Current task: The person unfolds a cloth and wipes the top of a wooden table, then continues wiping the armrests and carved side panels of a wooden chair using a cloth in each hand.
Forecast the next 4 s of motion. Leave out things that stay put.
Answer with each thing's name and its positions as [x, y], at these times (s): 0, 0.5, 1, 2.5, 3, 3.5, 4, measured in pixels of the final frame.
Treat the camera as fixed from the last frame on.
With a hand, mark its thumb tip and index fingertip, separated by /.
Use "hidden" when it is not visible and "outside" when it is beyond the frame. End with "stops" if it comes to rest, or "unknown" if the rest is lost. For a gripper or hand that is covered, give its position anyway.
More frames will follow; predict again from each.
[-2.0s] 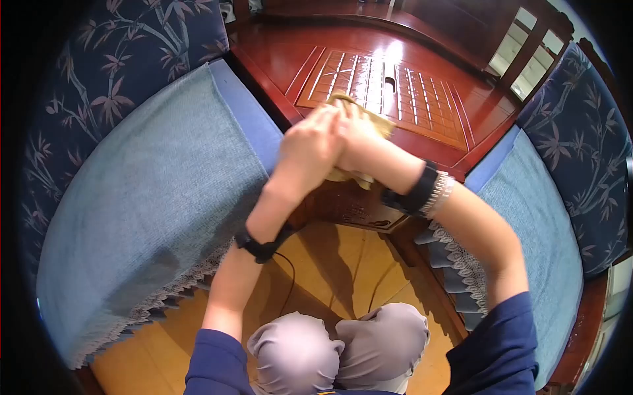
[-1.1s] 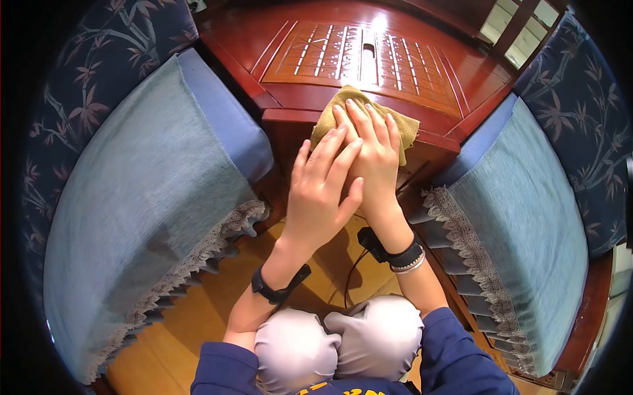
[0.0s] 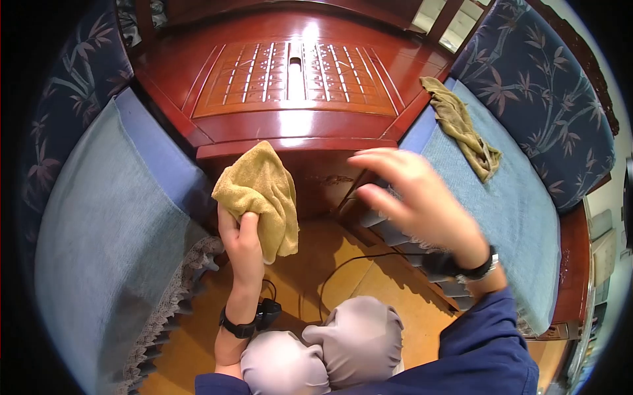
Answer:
yellow cleaning cloth: [260, 196] [225, 104] [226, 61] stops
olive-green cleaning cloth: [461, 126] [473, 130] [450, 47] [354, 2] outside [372, 103] [328, 95]
left hand: [249, 211]/[240, 180] [208, 96]/[211, 78] [394, 35]/[374, 20] unknown
right hand: [367, 195]/[363, 161] [471, 111]/[466, 106] outside [461, 16]/[443, 22] outside [468, 159]/[463, 154] [398, 73]/[392, 68]

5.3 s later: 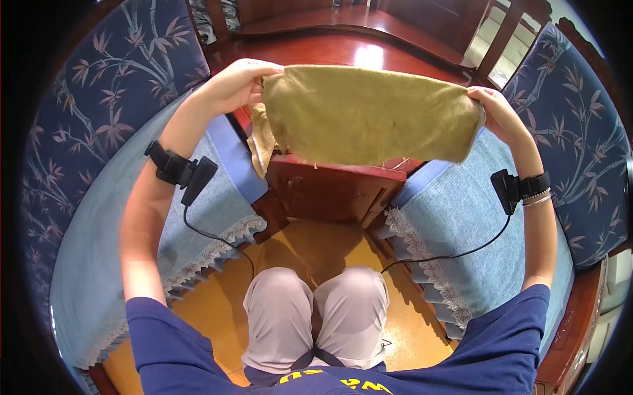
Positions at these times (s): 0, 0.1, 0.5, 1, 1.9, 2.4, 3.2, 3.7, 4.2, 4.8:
yellow cleaning cloth: [260, 138] [260, 138] [260, 138] [260, 138] [269, 119] [284, 109] [388, 44] [402, 48] [395, 56] [396, 55]
olive-green cleaning cloth: [368, 114] [374, 114] [366, 163] [346, 157] [388, 143] [439, 121] [450, 102] [449, 109] [464, 83] [483, 87]
left hand: [279, 68]/[287, 73] [290, 74]/[299, 78] [381, 99]/[388, 104] [355, 112]/[365, 109] [289, 140]/[285, 118] [283, 143]/[282, 122] [390, 79]/[393, 67] [401, 71]/[405, 63] stops
right hand: [470, 90]/[461, 94] [464, 88]/[454, 93] [391, 113]/[365, 120] [383, 138]/[369, 125] [371, 163]/[368, 129] [419, 124]/[431, 106] [427, 100]/[440, 90] [426, 107]/[437, 97] [449, 84]/[453, 76] [470, 81]/[479, 80]

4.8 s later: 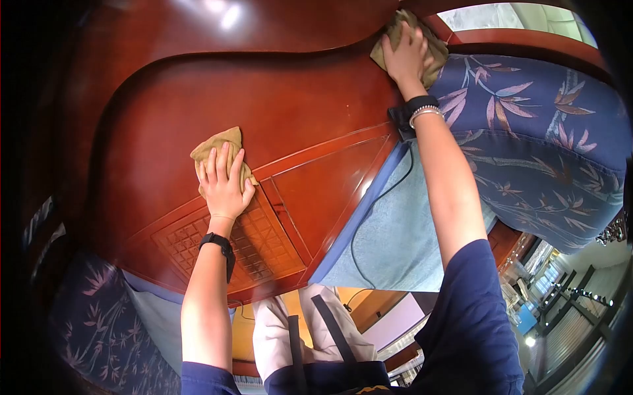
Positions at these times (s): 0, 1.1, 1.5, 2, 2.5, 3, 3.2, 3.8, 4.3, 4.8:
yellow cleaning cloth: [222, 158] [218, 178] [143, 255] [120, 252] [121, 252] [121, 252] [122, 254] [123, 254] [136, 260] [256, 276]
olive-green cleaning cloth: [409, 49] [283, 257] [325, 215] [138, 223] [123, 131] [317, 148] [328, 191] [157, 245] [255, 266] [285, 255]
left hand: [245, 179]/[242, 152] [240, 196]/[235, 176] [158, 265]/[142, 258] [125, 255]/[113, 253] [126, 255]/[112, 252] [126, 255]/[112, 252] [126, 255]/[113, 253] [125, 253]/[113, 252] [146, 263]/[133, 261] [271, 294]/[266, 281]
right hand: [382, 40]/[404, 25] [269, 273]/[265, 253] [305, 208]/[318, 189] [142, 239]/[124, 222] [122, 145]/[111, 125] [293, 138]/[318, 114] [306, 179]/[336, 163] [159, 262]/[142, 243] [266, 284]/[242, 276] [267, 262]/[265, 245]

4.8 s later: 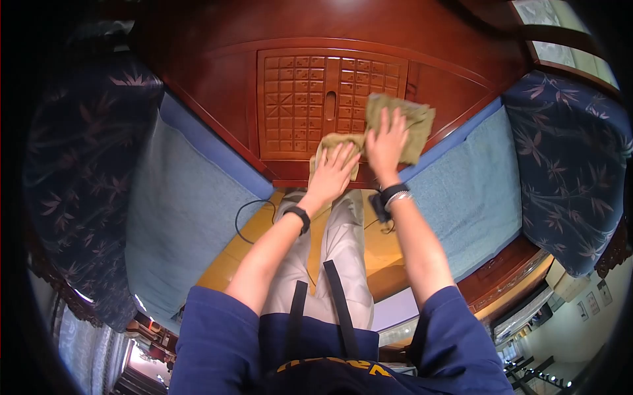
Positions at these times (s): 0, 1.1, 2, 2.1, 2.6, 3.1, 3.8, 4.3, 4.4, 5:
yellow cleaning cloth: [336, 154] [310, 105] [185, 88] [179, 79] [175, 68] [176, 69] [176, 68] [226, 126] [257, 172] [180, 179]
olive-green cleaning cloth: [399, 128] [403, 115] [299, 111] [280, 88] [218, 31] [156, 31] [246, 16] [331, 186] [339, 214] [366, 299]
left hand: [347, 175]/[356, 154] [321, 125]/[316, 96] [196, 95]/[181, 82] [188, 85]/[174, 72] [184, 77]/[172, 63] [185, 77]/[174, 63] [184, 74]/[174, 62] [227, 132]/[216, 111] [253, 163]/[250, 148] [184, 165]/[186, 169]
right hand: [373, 131]/[387, 110] [389, 117]/[405, 97] [294, 131]/[278, 107] [273, 107]/[259, 84] [213, 47]/[201, 31] [147, 44]/[139, 35] [231, 27]/[228, 9] [334, 189]/[336, 180] [337, 217]/[340, 211] [373, 300]/[381, 293]

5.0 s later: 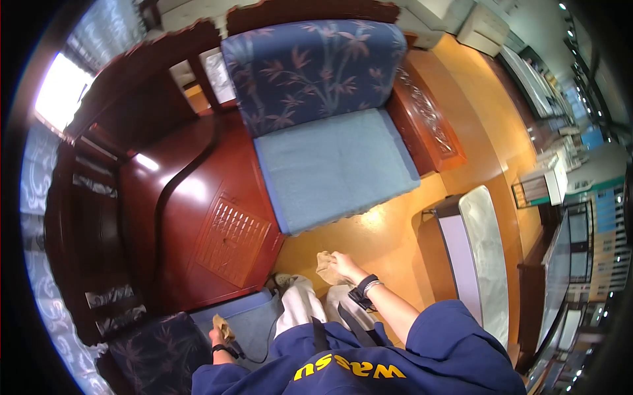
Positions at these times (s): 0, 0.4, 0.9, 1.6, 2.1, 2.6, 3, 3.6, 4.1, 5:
yellow cleaning cloth: [223, 328] [264, 317] [292, 320] [337, 242] [381, 225] [423, 201] [443, 162] [438, 152] [423, 120] [409, 105]
olive-green cleaning cloth: [329, 268] [424, 306] [431, 325] [455, 260] [471, 266] [481, 212] [472, 137] [453, 142] [441, 122] [405, 61]
left hand: [216, 319]/[222, 323] [258, 315]/[259, 314] [291, 315]/[288, 317] [337, 237]/[329, 234] [381, 218]/[372, 215] [423, 196]/[415, 193] [441, 158]/[435, 156] [443, 160]/[439, 150] [431, 126]/[427, 118] [417, 111]/[413, 102]
right hand: [329, 263]/[333, 256] [428, 300]/[429, 300] [436, 316]/[436, 319] [459, 255]/[459, 257] [474, 261]/[473, 264] [483, 207]/[482, 208] [474, 146]/[474, 138] [453, 153]/[449, 143] [443, 130]/[438, 125] [404, 65]/[402, 60]

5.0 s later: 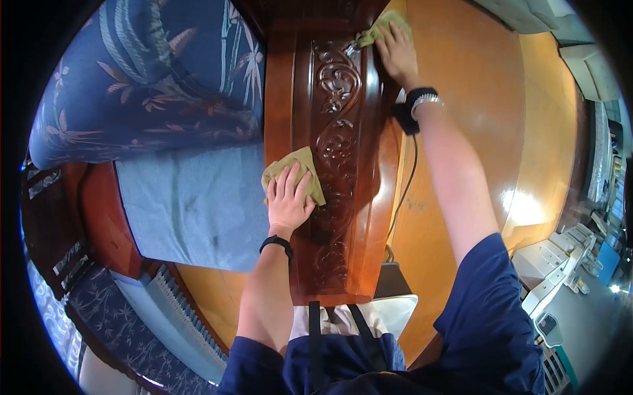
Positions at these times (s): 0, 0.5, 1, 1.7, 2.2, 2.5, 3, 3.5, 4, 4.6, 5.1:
yellow cleaning cloth: [294, 176] [294, 177] [298, 189] [314, 302] [324, 233] [326, 282] [321, 269] [324, 244] [294, 279] [277, 194] [281, 193]
olive-green cleaning cloth: [386, 32] [379, 60] [373, 238] [357, 300] [356, 296] [357, 296] [355, 294] [353, 295] [344, 269] [330, 210] [327, 100]
left hand: [306, 196]/[307, 173] [306, 196]/[308, 173] [307, 203]/[309, 187] [315, 314]/[324, 303] [332, 250]/[336, 228] [329, 293]/[339, 281] [321, 282]/[330, 265] [326, 256]/[332, 236] [301, 292]/[303, 275] [291, 207]/[285, 185] [291, 212]/[286, 188]
right hand: [376, 40]/[380, 24] [381, 66]/[384, 51] [360, 254]/[363, 239] [350, 308]/[352, 300] [350, 307]/[352, 299] [351, 306]/[352, 297] [357, 300]/[359, 290] [356, 300]/[360, 290] [346, 266]/[356, 254] [314, 217]/[318, 191] [310, 103]/[317, 71]

